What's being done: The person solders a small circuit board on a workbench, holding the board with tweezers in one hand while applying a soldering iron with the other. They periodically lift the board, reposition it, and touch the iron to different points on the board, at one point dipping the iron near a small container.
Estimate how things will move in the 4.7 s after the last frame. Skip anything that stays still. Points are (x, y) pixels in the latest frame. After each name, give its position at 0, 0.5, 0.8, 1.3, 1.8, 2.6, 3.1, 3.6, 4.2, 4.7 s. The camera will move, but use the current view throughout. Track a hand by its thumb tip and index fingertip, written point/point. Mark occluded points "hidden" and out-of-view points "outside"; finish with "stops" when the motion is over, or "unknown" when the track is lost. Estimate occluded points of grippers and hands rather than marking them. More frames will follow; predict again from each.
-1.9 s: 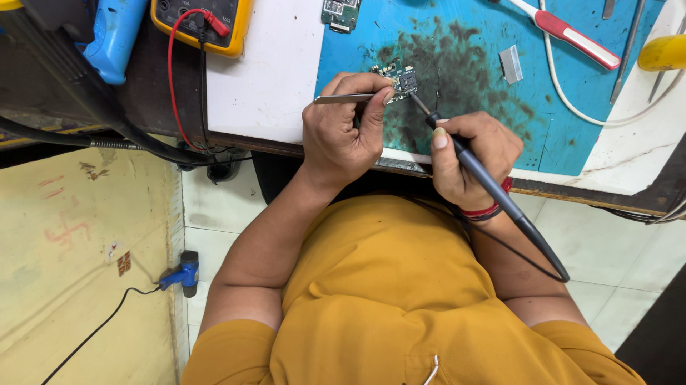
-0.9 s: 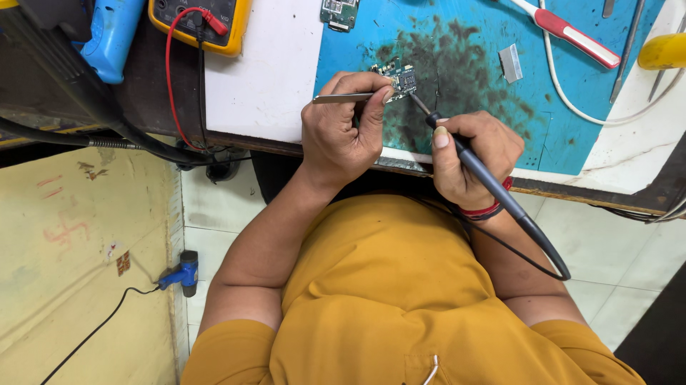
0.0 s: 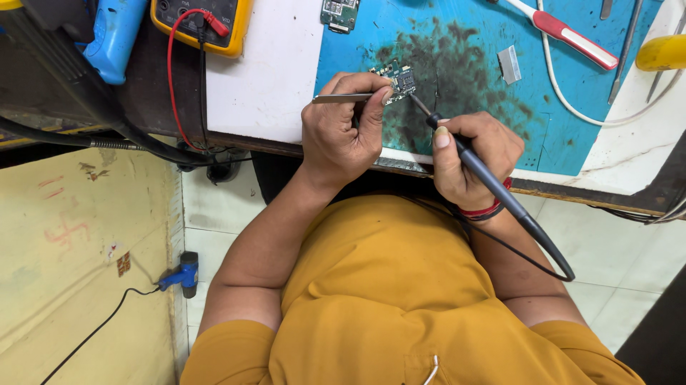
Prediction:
small green circuit board: (393, 81) (393, 81) (393, 82) (379, 81) (396, 75) stops
metal tweezers: (353, 98) (352, 96) (352, 95) (306, 63) hidden hidden (340, 75) (360, 101) stops
dark gray soldering iron: (479, 169) (479, 167) (480, 162) (415, 109) (439, 110) (450, 114) (499, 150) (486, 163) stops
left hand: (390, 89)/(385, 87) (390, 88)/(384, 86) (387, 87)/(383, 86) (334, 54)/(335, 39) outside/(350, 10) outside/(346, 18) (382, 73)/(379, 67) (396, 96)/(390, 90) stops
right hand: (442, 126)/(448, 127) (442, 125)/(449, 127) (449, 122)/(455, 114) (396, 94)/(401, 60) (406, 85)/(432, 53) (420, 82)/(456, 52) (458, 114)/(463, 101) (448, 124)/(452, 119) stops

